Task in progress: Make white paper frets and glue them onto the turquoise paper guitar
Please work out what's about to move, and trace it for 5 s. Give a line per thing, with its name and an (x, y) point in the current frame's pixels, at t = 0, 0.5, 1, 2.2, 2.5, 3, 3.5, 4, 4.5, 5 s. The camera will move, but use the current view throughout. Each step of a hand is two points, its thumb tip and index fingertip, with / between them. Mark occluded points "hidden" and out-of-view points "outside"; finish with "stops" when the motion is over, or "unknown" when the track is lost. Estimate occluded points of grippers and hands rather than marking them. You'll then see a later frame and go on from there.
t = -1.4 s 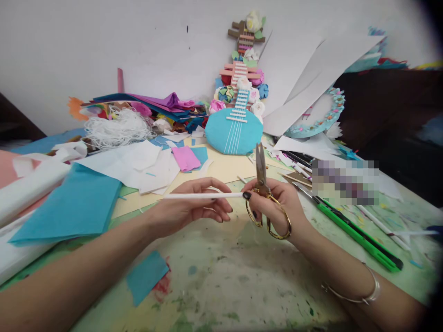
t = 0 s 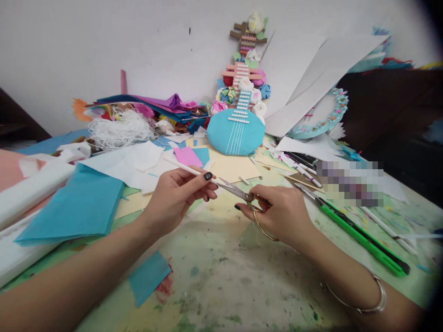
white rolled paper stick: (199, 174) (197, 174) (197, 173) (198, 171) (197, 171) (199, 172) (219, 157) (247, 124) (243, 126) (243, 127)
gold-handled scissors: (250, 200) (253, 198) (252, 197) (250, 199) (250, 199) (257, 193) (289, 174) (309, 166) (303, 170) (295, 171)
left hand: (207, 177)/(207, 179) (207, 177)/(208, 179) (204, 178)/(207, 175) (207, 178)/(207, 176) (206, 178)/(208, 176) (206, 177)/(207, 174) (207, 167)/(211, 170) (234, 126)/(233, 130) (238, 136)/(237, 127) (246, 137)/(245, 126)
right hand: (235, 206)/(246, 205) (234, 205)/(253, 208) (236, 205)/(249, 203) (238, 203)/(251, 203) (236, 205)/(251, 204) (235, 200)/(258, 203) (270, 164)/(273, 184) (298, 150)/(281, 172) (289, 154)/(279, 175) (279, 158)/(277, 181)

